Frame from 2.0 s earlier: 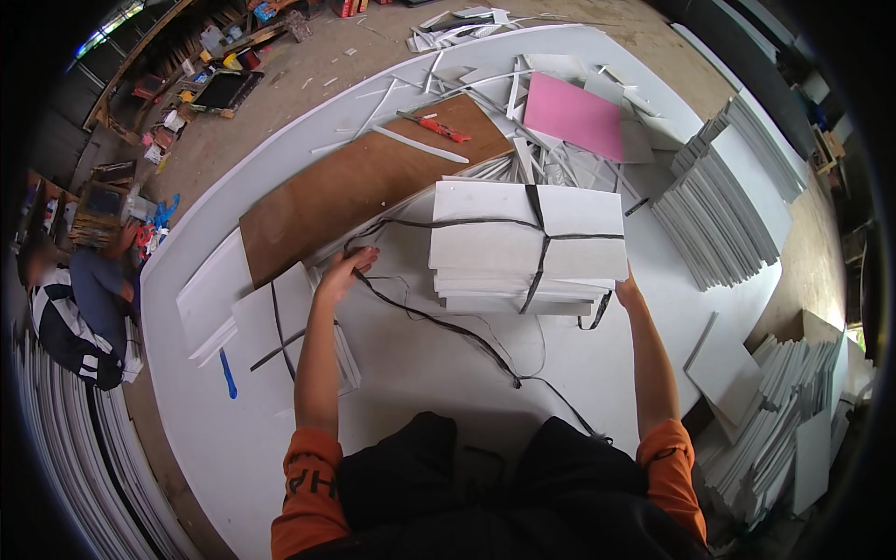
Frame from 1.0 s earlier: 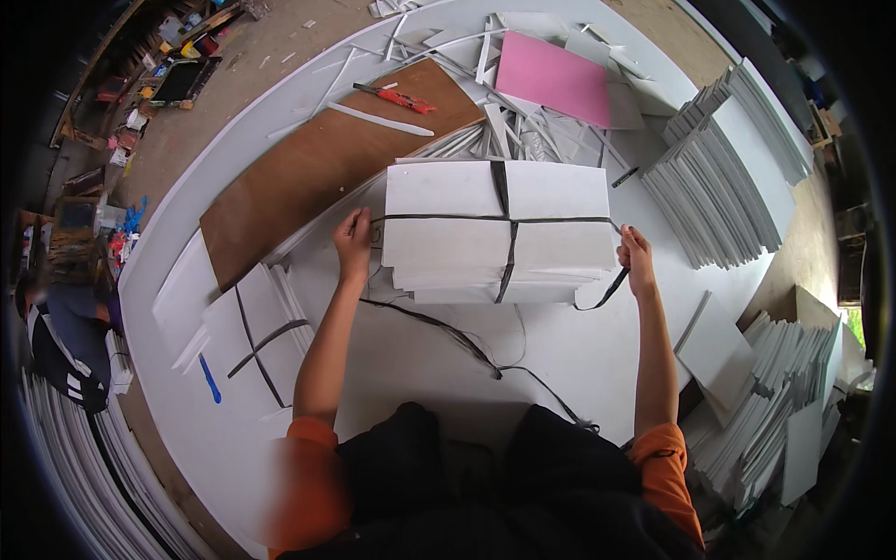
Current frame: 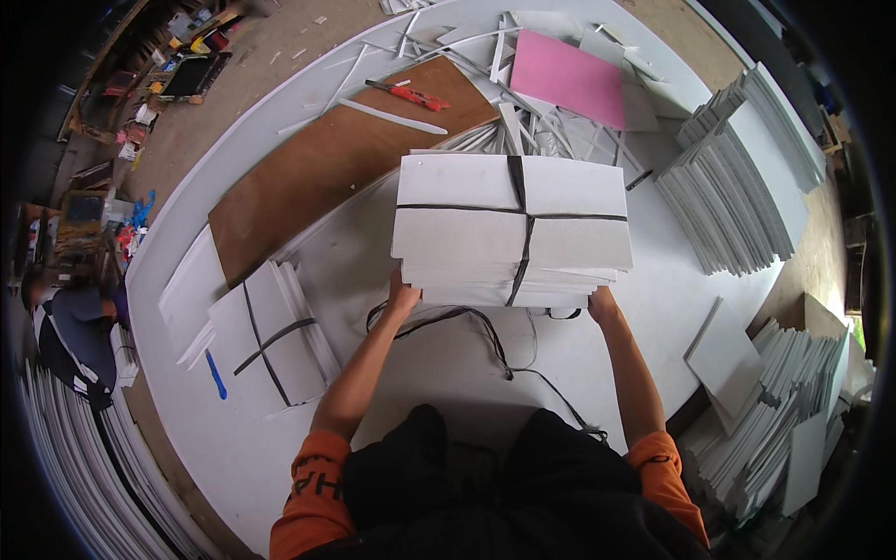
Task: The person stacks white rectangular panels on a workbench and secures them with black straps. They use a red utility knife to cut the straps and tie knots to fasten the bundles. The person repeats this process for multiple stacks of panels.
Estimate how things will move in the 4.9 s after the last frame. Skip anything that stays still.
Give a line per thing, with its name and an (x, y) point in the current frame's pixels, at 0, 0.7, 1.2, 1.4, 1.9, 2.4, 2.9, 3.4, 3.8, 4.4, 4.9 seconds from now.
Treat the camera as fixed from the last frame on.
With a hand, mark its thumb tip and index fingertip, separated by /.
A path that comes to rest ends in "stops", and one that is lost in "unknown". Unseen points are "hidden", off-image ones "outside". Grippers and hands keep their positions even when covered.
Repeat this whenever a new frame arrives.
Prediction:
stack of white textured panels: (511, 228) (511, 211) (511, 214) (511, 214) (509, 214) (509, 214) (510, 220) (500, 246) (478, 247) stops
black strap: (528, 216) (522, 248) (522, 250) (522, 248) (519, 253) (517, 252) (523, 257) (503, 280) (478, 275) (480, 241) (490, 240)
left hand: (421, 263)/(416, 254) (400, 244)/(412, 251) (431, 289)/(419, 281) (434, 285)/(421, 278) (433, 285)/(422, 286) (433, 284)/(422, 286) (431, 269)/(414, 287) (413, 192)/(392, 197) (412, 190)/(404, 202) (456, 203)/(465, 209) (474, 202)/(474, 212)
right hand: (584, 265)/(579, 256) (600, 258)/(587, 257) (607, 280)/(604, 276) (599, 285)/(602, 278) (575, 292)/(590, 279) (587, 294)/(594, 289) (586, 270)/(590, 288) (598, 220)/(602, 236) (579, 238)/(592, 242) (498, 209)/(511, 213) (477, 216)/(482, 221)

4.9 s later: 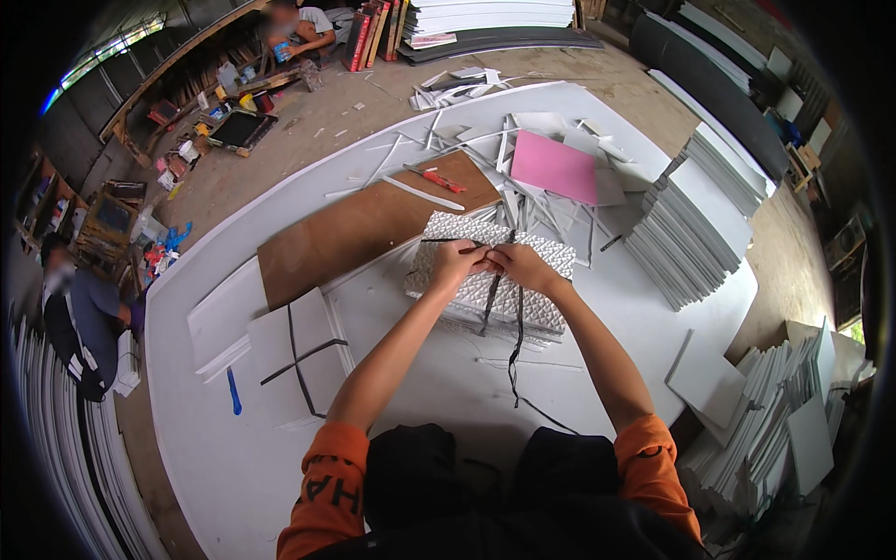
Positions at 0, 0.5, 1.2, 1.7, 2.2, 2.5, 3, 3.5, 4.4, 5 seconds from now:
black strap: (497, 273) (498, 269) (501, 262) (509, 250) (503, 254) (497, 261) (501, 247) stops
red utility knife: (438, 181) (438, 181) (438, 181) (438, 181) (438, 181) (422, 185) (506, 117) (579, 250) (531, 222) (529, 237)
left hand: (488, 245)/(486, 254) (495, 250)/(504, 237) (496, 247)/(494, 249) (497, 246)/(490, 259) (492, 255)/(490, 268) (489, 262)/(490, 275) (489, 246)/(489, 260) (495, 231)/(490, 232) (516, 222)/(517, 233) (510, 209)/(526, 220)
right hand: (489, 255)/(491, 261) (496, 248)/(493, 262) (507, 235)/(513, 240) (505, 221)/(508, 219) (451, 195)/(450, 190) (442, 200)/(438, 188) (505, 136)/(498, 137) (590, 271)/(600, 248) (545, 240)/(555, 228) (525, 220)/(521, 241)

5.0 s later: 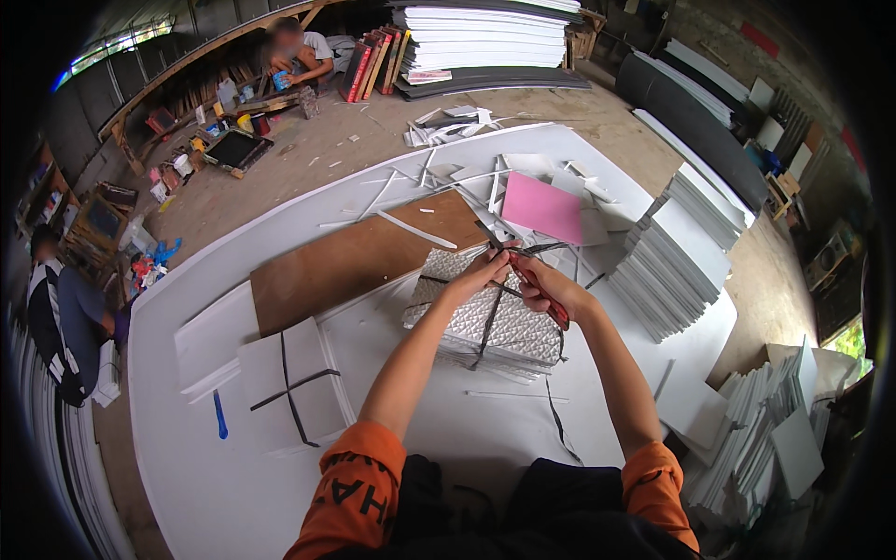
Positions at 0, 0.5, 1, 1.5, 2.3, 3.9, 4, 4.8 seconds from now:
red utility knife: (526, 276) (559, 293) (525, 258) (503, 247) (575, 235) (583, 347) stops
left hand: (508, 249)/(520, 259) (497, 251)/(492, 243) (504, 254)/(490, 242) (516, 246)/(523, 245) (490, 253)/(488, 268) (475, 237)/(484, 251) (477, 236)/(487, 250) (506, 277)/(492, 276)
right hand: (522, 260)/(518, 280) (563, 308)/(575, 282) (531, 279)/(522, 241) (523, 268)/(513, 246) (574, 239)/(591, 249) (520, 286)/(525, 271) (511, 288)/(516, 278) (534, 252)/(528, 258)

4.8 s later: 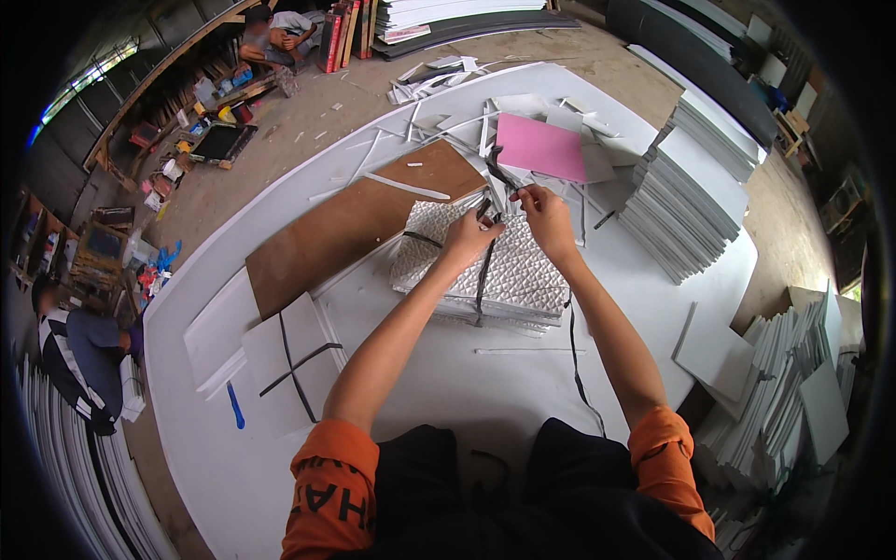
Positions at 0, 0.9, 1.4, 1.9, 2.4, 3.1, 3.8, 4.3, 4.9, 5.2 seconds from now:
black strap: (493, 231) (488, 238) (486, 235) (488, 235) (486, 241) (486, 250) (491, 251) (481, 237) (485, 239) (490, 238)
left hand: (499, 222)/(485, 223) (486, 236)/(478, 242) (485, 229)/(468, 234) (483, 216)/(479, 228) (449, 197)/(460, 204) (498, 197)/(504, 214) (513, 217)/(514, 222) (446, 223)/(441, 225) (472, 226)/(461, 226) (466, 231)/(458, 222)
right hand: (527, 191)/(521, 198) (496, 246)/(498, 241) (494, 247)/(495, 241) (488, 238)/(494, 230) (483, 242)/(491, 227) (471, 243)/(471, 235) (474, 230)/(476, 237) (475, 227)/(474, 235) (482, 217)/(480, 237) (482, 219)/(482, 239)

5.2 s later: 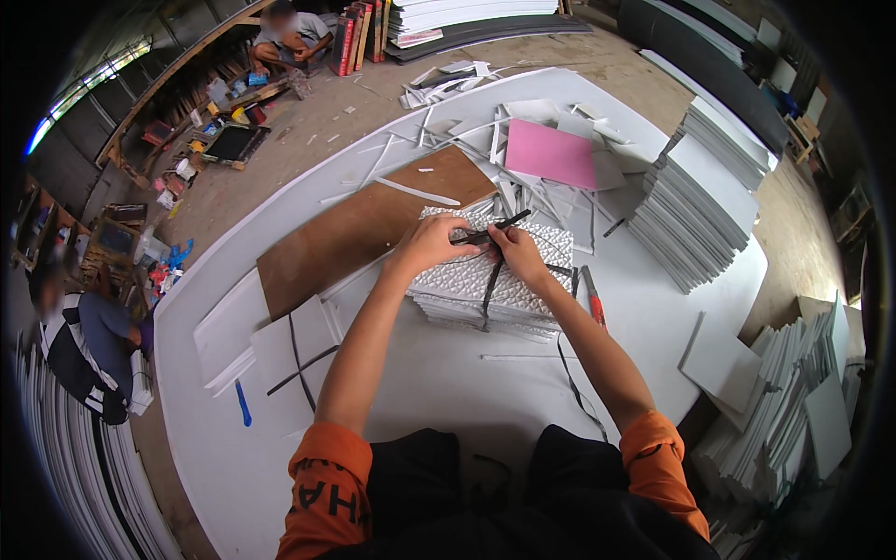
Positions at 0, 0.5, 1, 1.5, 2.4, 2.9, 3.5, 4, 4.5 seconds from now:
left hand: (471, 239)/(463, 230) (463, 210)/(464, 223) (454, 200)/(458, 202) (477, 223)/(476, 217) (485, 228)/(482, 233) (483, 215)/(485, 225) (450, 200)/(461, 206) (499, 216)/(494, 205) (484, 225)/(479, 216)
right hand: (488, 227)/(488, 246) (504, 217)/(495, 224) (512, 212)/(505, 215) (489, 225)/(485, 231) (501, 234)/(501, 214) (503, 233)/(503, 256) (515, 249)/(521, 281) (507, 239)/(516, 273) (509, 262)/(516, 287)

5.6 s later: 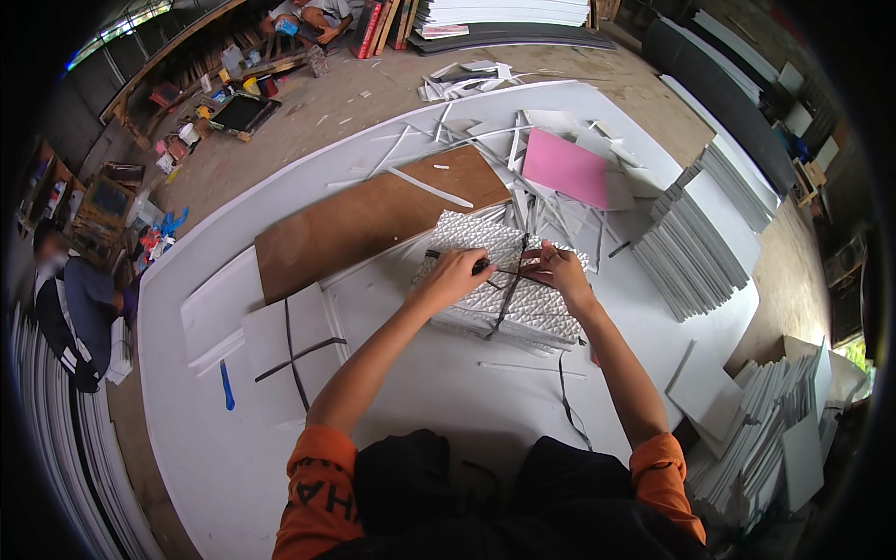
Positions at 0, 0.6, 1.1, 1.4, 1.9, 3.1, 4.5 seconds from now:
left hand: (495, 269)/(482, 264) (518, 278)/(499, 268) (514, 274)/(500, 270) (515, 275)/(501, 271) (512, 274)/(501, 268) (516, 273)/(503, 269) (505, 252)/(495, 255)
right hand: (545, 239)/(533, 262) (540, 226)/(528, 247) (597, 250)/(592, 234) (530, 265)/(522, 255) (522, 267)/(519, 267) (549, 270)/(547, 240) (505, 264)/(508, 258)

